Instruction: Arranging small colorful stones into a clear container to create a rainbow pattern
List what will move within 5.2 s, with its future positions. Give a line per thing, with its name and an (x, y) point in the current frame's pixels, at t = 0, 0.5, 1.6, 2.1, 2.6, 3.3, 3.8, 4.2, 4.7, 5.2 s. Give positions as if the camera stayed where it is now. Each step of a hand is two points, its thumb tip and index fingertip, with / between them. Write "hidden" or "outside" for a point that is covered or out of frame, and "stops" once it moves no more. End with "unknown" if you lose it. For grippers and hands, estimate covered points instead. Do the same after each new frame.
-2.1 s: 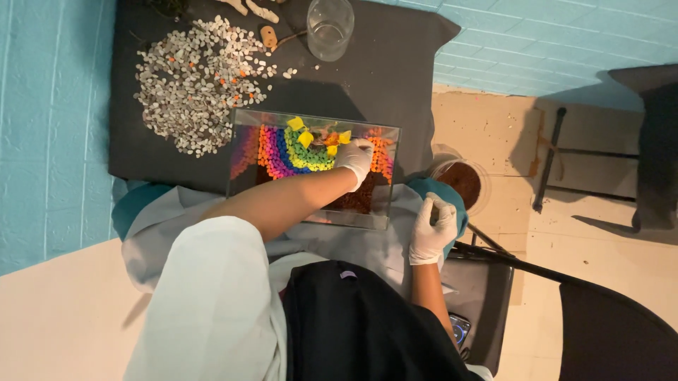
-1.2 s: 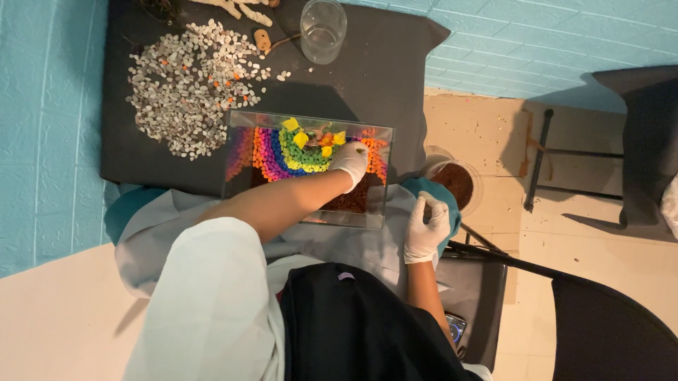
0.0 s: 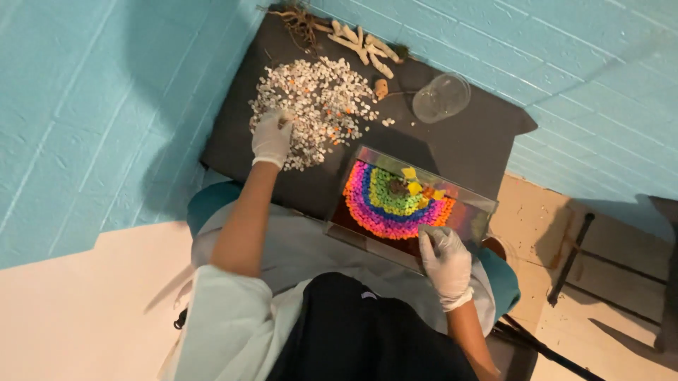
small orange stone: hidden hidden (403, 212) (447, 238) hidden hidden hidden hidden hidden hidden
left hand: (293, 123)/(290, 118) (295, 116)/(297, 115) (401, 216)/(400, 211) (450, 238)/(446, 234) (452, 210)/(446, 213) (451, 206)/(449, 210) (446, 212)/(460, 212) (438, 211)/(442, 203) (435, 216)/(448, 206) (448, 240)/(451, 236)
right hand: (422, 234)/(423, 232) (424, 225)/(424, 225) (399, 220)/(410, 215) (498, 250)/(498, 252) (512, 263)/(511, 261) (510, 262)/(509, 260) stops

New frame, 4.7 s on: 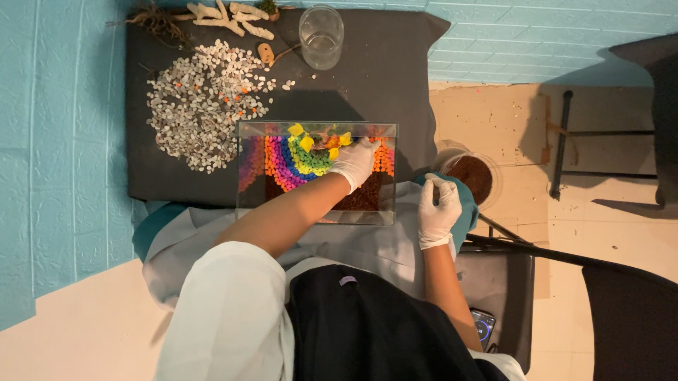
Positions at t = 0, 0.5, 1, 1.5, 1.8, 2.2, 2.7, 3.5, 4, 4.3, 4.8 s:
small orange stone: (177, 85) (177, 85) hidden hidden hidden hidden hidden hidden hidden (194, 133) (200, 153)
left hand: (368, 161)/(379, 146) (373, 181)/(377, 176) (218, 139)/(220, 128) (171, 79)/(174, 82) (182, 81)/(175, 88) (175, 70)/(172, 80) (183, 90)/(177, 74) (207, 83)/(197, 74) (164, 74)/(177, 76) (190, 129)/(202, 128) (200, 151)/(208, 148)
right hand: (432, 181)/(430, 179) (430, 181)/(428, 179) (334, 180)/(338, 185) (326, 171)/(330, 169) (326, 168)/(324, 167) (324, 168)/(323, 167) (325, 168)/(325, 167) (326, 169)/(327, 172) (327, 172)/(328, 173) (267, 165)/(265, 164) (205, 161)/(203, 152)

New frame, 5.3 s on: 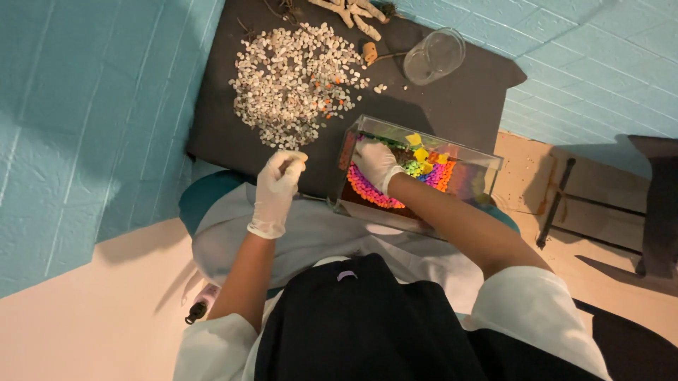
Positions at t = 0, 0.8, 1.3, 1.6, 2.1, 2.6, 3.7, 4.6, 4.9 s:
small orange stone: hidden (324, 162) (365, 162) hidden hidden hidden hidden hidden hidden
small orange stone: hidden hidden hidden hidden hidden hidden (340, 92) (422, 172) hidden
left hand: (298, 161)/(305, 157) (323, 167)/(319, 161) (362, 165)/(360, 158) (325, 156)/(324, 151) (310, 159)/(308, 154) (305, 122)/(304, 116) (336, 92)/(338, 92) (377, 152)/(376, 141) (344, 179)/(338, 168)
right hand: (353, 153)/(357, 156) (355, 158)/(353, 158) (365, 165)/(366, 158) (349, 163)/(351, 160) (347, 159)/(354, 161) (415, 200)/(417, 197) (435, 187)/(434, 190) (418, 177)/(417, 164) (359, 176)/(356, 172)

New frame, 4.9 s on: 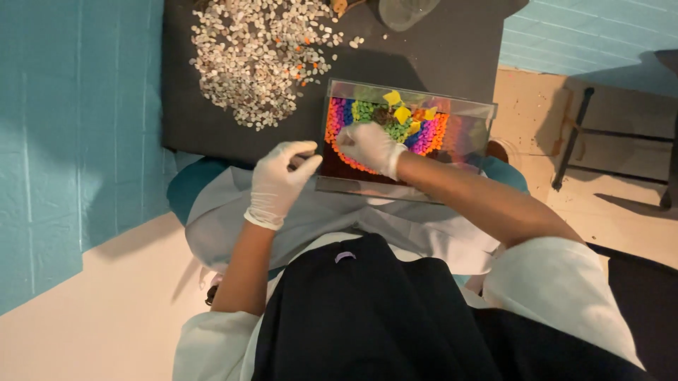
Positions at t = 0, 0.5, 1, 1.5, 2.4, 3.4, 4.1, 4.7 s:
small orange stone: (298, 78) (298, 78) (298, 78) (298, 78) (307, 68) hidden hidden hidden
left hand: (319, 157)/(311, 146) (316, 159)/(311, 149) (306, 152)/(302, 144) (282, 101)/(283, 96) (308, 80)/(304, 77) (388, 164)/(382, 164) (382, 159)/(377, 164) (378, 159)/(374, 161)
right hand: (342, 148)/(339, 144) (331, 140)/(335, 142) (332, 139)/(334, 141) (368, 167)/(370, 167) (410, 157)/(407, 157) (437, 159)/(443, 155) (443, 136)/(443, 139) (441, 138)/(441, 139)

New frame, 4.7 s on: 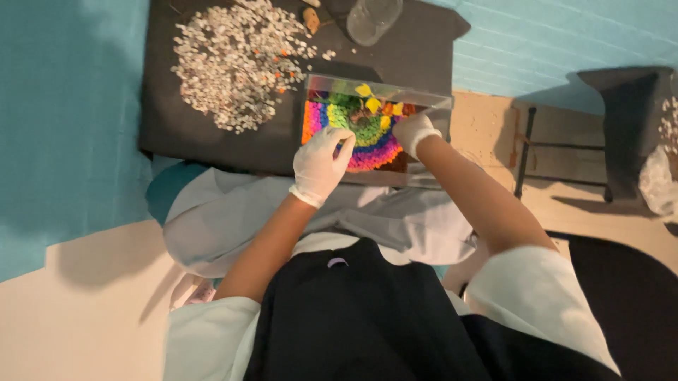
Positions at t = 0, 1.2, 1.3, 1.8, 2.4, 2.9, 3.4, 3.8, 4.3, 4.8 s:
small orange stone: hidden (297, 81) (320, 89) hidden hidden hidden hidden hidden hidden hidden
left hand: (350, 137)/(347, 139) (295, 85)/(292, 80) (318, 100)/(317, 91) (409, 142)/(408, 140) (408, 145)/(403, 147) (401, 146)/(402, 148) (411, 144)/(406, 142) (403, 145)/(398, 144) (404, 143)/(400, 143) (397, 146)/(395, 145)
right hand: (408, 138)/(408, 140) (375, 155)/(378, 153) (389, 146)/(388, 149) (464, 127)/(455, 123) (458, 123)/(441, 121) stops

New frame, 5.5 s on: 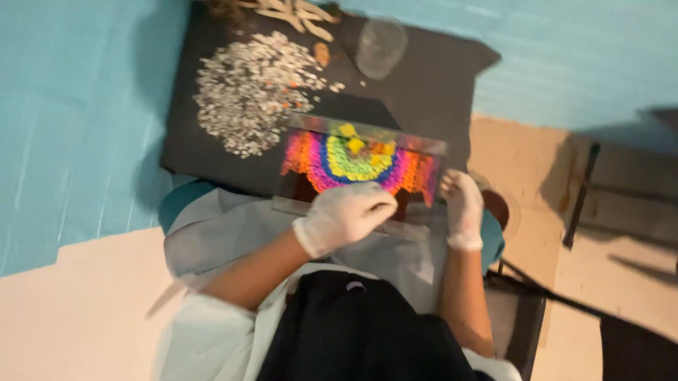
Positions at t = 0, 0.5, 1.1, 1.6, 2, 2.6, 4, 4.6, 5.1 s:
small orange stone: hidden hidden hidden (304, 157) (339, 176) hidden hidden hidden hidden
left hand: (395, 209)/(395, 208) (266, 110)/(268, 110) (269, 109)/(272, 111) (302, 160)/(301, 152) (340, 179)/(338, 176) (339, 188)/(331, 191) (329, 187)/(325, 192) (271, 91)/(270, 86) (284, 87)/(284, 86)
right hand: (456, 177)/(448, 173) (418, 176)/(442, 151) (417, 174)/(439, 153) (352, 159)/(350, 146) (342, 181)/(336, 170) (409, 175)/(414, 175) (411, 184)/(412, 183) (384, 177)/(375, 191) (380, 176)/(376, 187)

